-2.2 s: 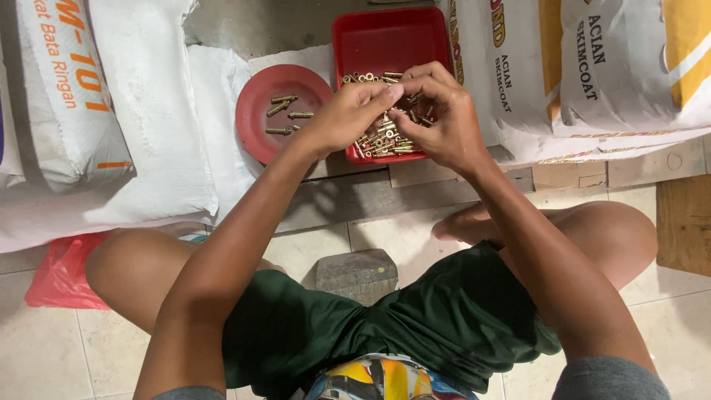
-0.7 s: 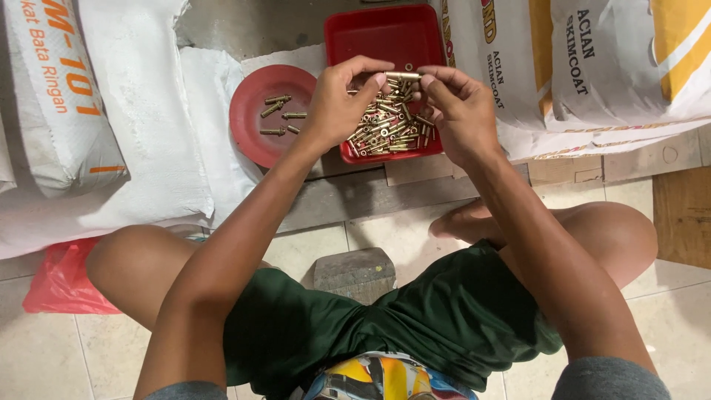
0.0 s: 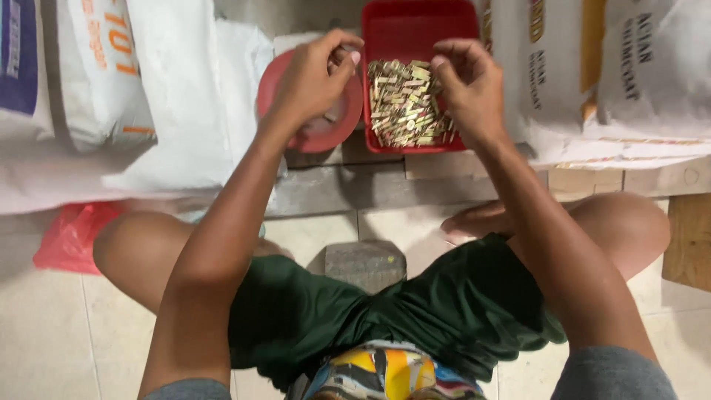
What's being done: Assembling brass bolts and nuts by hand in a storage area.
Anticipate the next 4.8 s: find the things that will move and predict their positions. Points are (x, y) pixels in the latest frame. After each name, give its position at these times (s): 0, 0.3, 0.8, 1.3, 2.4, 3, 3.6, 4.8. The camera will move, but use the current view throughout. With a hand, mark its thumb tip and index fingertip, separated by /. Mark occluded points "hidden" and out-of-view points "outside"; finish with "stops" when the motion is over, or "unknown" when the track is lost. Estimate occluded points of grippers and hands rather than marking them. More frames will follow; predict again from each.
left hand: (355, 55)/(362, 48) (341, 79)/(345, 75) (352, 91)/(356, 90) (311, 127)/(313, 112) (412, 75)/(414, 85) (412, 86)/(419, 80) (410, 86)/(420, 78) (406, 81)/(416, 76)
right hand: (440, 63)/(437, 52) (440, 64)/(437, 59) (426, 112)/(426, 94) (335, 114)/(332, 109) (434, 89)/(434, 78) (431, 95)/(429, 89) (430, 90)/(425, 89) (430, 90)/(433, 76)

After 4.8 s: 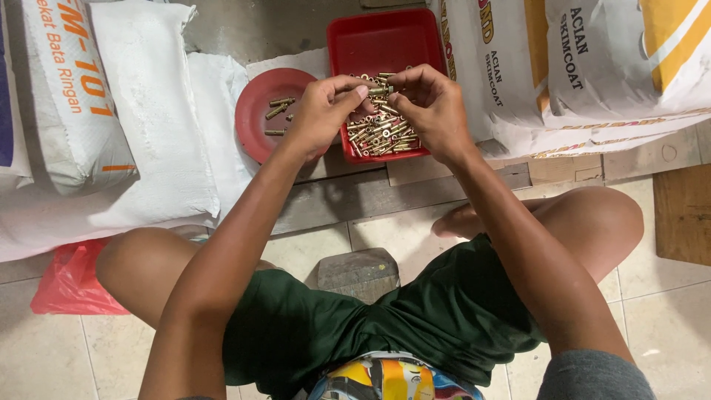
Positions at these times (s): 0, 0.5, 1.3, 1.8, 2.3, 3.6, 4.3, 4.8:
brass anchor bolt with nut: (379, 90) (382, 94) (370, 101) (371, 100) (400, 57) (367, 76) (369, 81) (363, 79)
left hand: (366, 90)/(376, 85) (379, 102)/(382, 102) (370, 113)/(371, 100) (372, 112)/(376, 96) (369, 65)/(379, 47) (373, 80)/(380, 73) (375, 81)/(379, 77) (371, 81)/(376, 77)
right hand: (389, 97)/(390, 83) (382, 101)/(383, 87) (382, 100)/(380, 101) (382, 100)/(378, 107) (413, 76)/(406, 77) (392, 81)/(388, 69) (392, 78)/(389, 68) (387, 79)/(384, 85)

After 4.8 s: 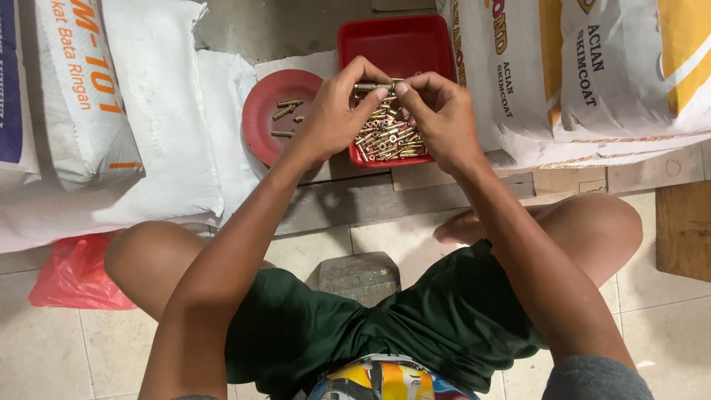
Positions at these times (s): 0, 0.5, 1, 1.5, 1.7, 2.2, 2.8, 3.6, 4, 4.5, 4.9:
brass anchor bolt with nut: (374, 87) (375, 91) (377, 88) (364, 99) (366, 106) (394, 104) (395, 95) (386, 88) (395, 100) hidden hidden
left hand: (383, 89)/(388, 85) (384, 91)/(386, 90) (389, 96)/(388, 89) (378, 110)/(375, 100) (383, 114)/(378, 109) (397, 99)/(389, 123) (386, 94)/(381, 113) (390, 88)/(391, 111) (379, 95)/(392, 90) (363, 90)/(365, 72) (292, 126)/(292, 118)
right hand: (399, 88)/(395, 92) (397, 91)/(395, 85) (397, 87)/(395, 92) (404, 100)/(398, 100) (403, 97)/(405, 84) (394, 111)/(390, 103) (412, 101)/(403, 95) (415, 88)/(419, 66) (407, 101)/(403, 97) (439, 83)/(445, 67) (359, 129)/(355, 114)

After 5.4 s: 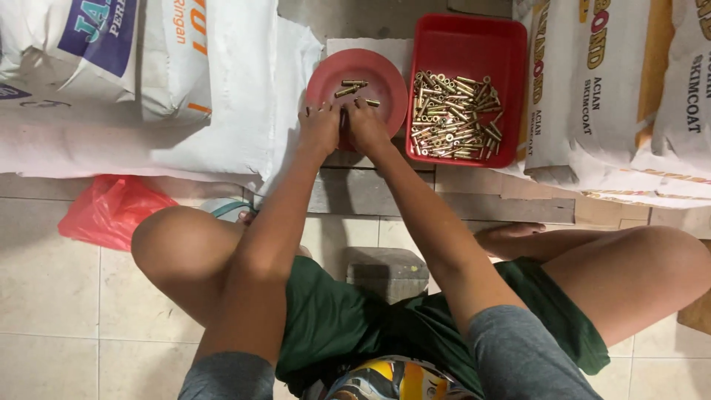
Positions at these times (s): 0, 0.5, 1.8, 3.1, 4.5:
brass anchor bolt with nut: (367, 102) (367, 99) (500, 90) (493, 96) (496, 91)
left hand: (333, 130)/(336, 105) (366, 102)/(367, 93) (492, 100)/(489, 90) (483, 108)/(479, 100) (484, 101)/(486, 92)
right hand: (351, 122)/(344, 106) (368, 108)/(363, 100) (499, 93)/(488, 104) (495, 103)/(495, 97) (493, 101)/(495, 101)

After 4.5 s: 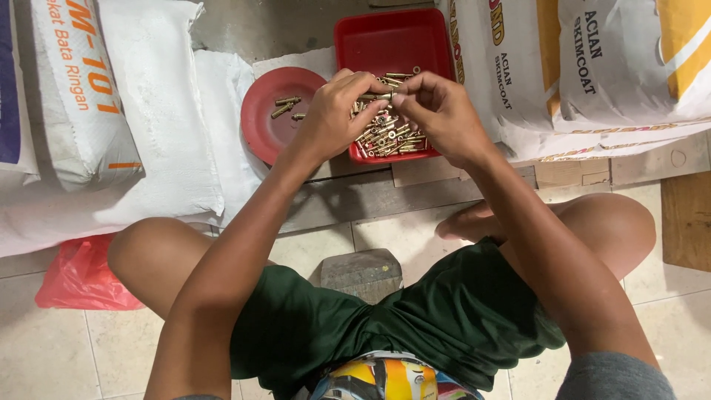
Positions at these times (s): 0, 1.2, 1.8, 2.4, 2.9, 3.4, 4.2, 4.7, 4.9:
brass anchor bolt with nut: (377, 97) (380, 94) (380, 92) (380, 92) (381, 89) (382, 93) (395, 106) (394, 94) (395, 96)
left hand: (386, 102)/(385, 93) (387, 102)/(390, 88) (388, 98)/(389, 85) (386, 97)/(390, 82) (387, 93)/(389, 80) (391, 98)/(392, 84) (390, 110)/(391, 126) (393, 92)/(395, 107) (398, 95)/(393, 114)
right hand: (395, 100)/(396, 100) (394, 93)/(394, 103) (396, 99)/(393, 89) (394, 96)/(393, 86) (397, 97)/(400, 85) (398, 92)/(401, 95) (402, 112)/(397, 101) (394, 108)/(394, 95) (394, 107)/(392, 97)

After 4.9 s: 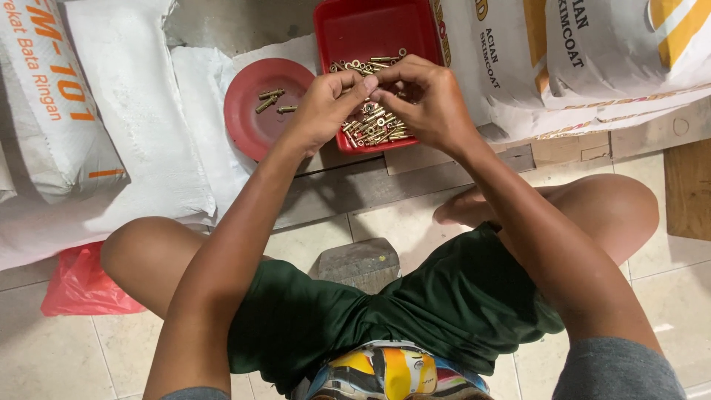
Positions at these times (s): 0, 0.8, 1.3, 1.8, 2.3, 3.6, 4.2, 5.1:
brass anchor bolt with nut: (373, 82) (364, 69) (386, 69) hidden hidden hidden hidden hidden
brass anchor bolt with nut: (288, 109) (288, 109) (288, 109) (288, 109) (288, 109) (320, 44) (360, 92) (359, 101)
left hand: (376, 81)/(374, 101) (358, 63)/(373, 74) (367, 69)/(375, 65) (350, 70)/(349, 47) (271, 85)/(279, 75) (326, 39)/(332, 22) (355, 99)/(364, 98) (354, 105)/(360, 114)
right hand: (374, 94)/(371, 84) (397, 66)/(394, 39) (408, 66)/(402, 66) (420, 59)/(427, 34) (333, 97)/(324, 88) (332, 54)/(341, 49) (371, 85)/(369, 81) (367, 95)/(364, 95)

